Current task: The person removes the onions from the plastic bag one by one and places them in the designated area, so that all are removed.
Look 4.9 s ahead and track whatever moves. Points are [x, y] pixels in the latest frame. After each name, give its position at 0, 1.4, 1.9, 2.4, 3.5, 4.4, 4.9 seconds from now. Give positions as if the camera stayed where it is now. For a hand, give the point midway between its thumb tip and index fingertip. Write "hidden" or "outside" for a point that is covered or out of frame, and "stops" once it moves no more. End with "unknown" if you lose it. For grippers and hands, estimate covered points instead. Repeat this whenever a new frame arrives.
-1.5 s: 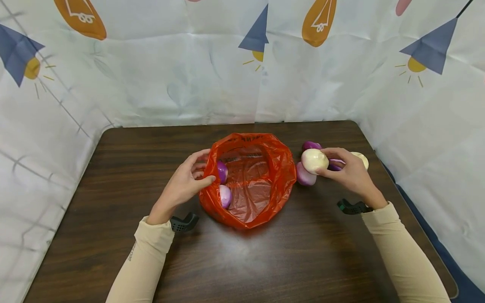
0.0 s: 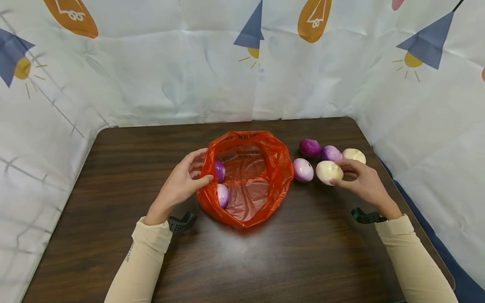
cream-white peeled onion: [329, 173] [321, 176] [320, 177] stops
right hand: [329, 174] [320, 176] [322, 176] [326, 173] [300, 161] [265, 151] [238, 157]

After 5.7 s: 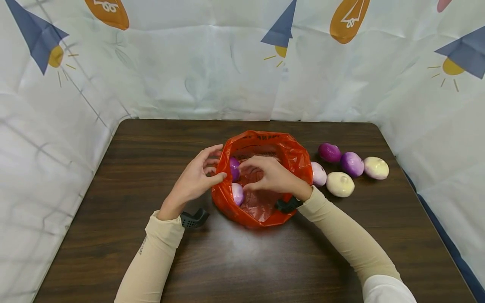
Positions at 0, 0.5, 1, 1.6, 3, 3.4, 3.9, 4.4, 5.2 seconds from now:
pale lilac peeled onion: [237, 194] [237, 194] [237, 194] [236, 195] [248, 194] [253, 192] [260, 188] [266, 184] [282, 178]
right hand: [234, 179] [228, 186] [226, 191] [226, 197] [243, 193] [249, 191] [257, 188] [264, 185] [282, 178]

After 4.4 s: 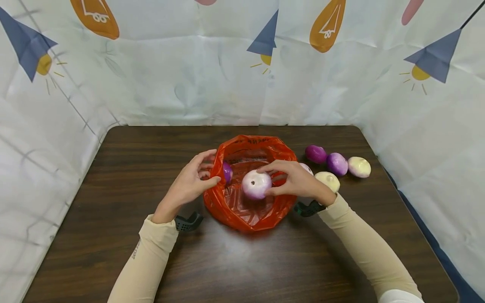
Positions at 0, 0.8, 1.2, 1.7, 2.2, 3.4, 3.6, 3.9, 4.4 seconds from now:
pale lilac peeled onion: [256, 184] [272, 178] [280, 176] [292, 174] [303, 172] [334, 173] [339, 175] [346, 176] [354, 178]
right hand: [255, 185] [272, 178] [281, 177] [294, 176] [306, 174] [339, 175] [344, 176] [351, 179] [359, 181]

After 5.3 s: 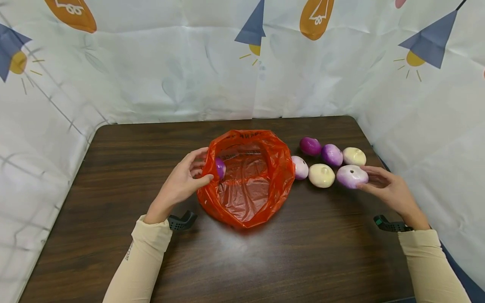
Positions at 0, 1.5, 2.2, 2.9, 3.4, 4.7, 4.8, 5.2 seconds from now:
right hand: [356, 179] [353, 177] [361, 173] [356, 166] [335, 160] [275, 149] [270, 150] [254, 152]

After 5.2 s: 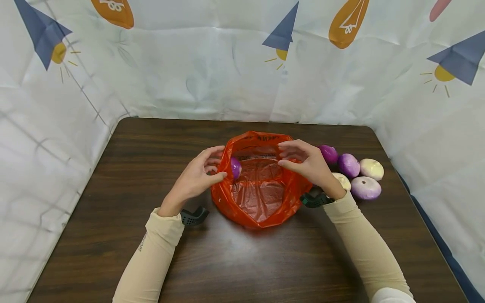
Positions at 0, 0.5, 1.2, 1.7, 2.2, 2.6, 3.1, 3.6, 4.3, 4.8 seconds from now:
purple peeled onion: [235, 169] [235, 169] [235, 169] [235, 169] [234, 165] [235, 166] [241, 167] [247, 168] [258, 169] [267, 171]
right hand: [273, 155] [256, 153] [235, 161] [224, 163] [223, 165] [225, 166] [234, 166] [243, 167] [255, 169] [266, 170]

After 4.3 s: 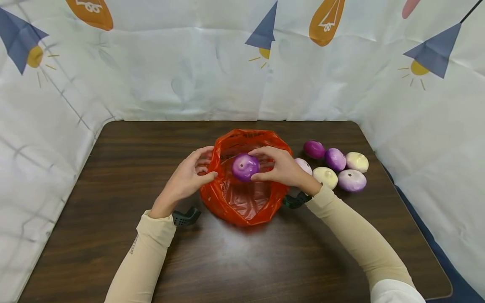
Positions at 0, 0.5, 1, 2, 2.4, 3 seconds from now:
purple peeled onion: [246, 167] [255, 169] [271, 168] [307, 180] [311, 187] [303, 193]
right hand: [243, 167] [254, 168] [272, 168] [310, 181] [312, 188] [303, 194]

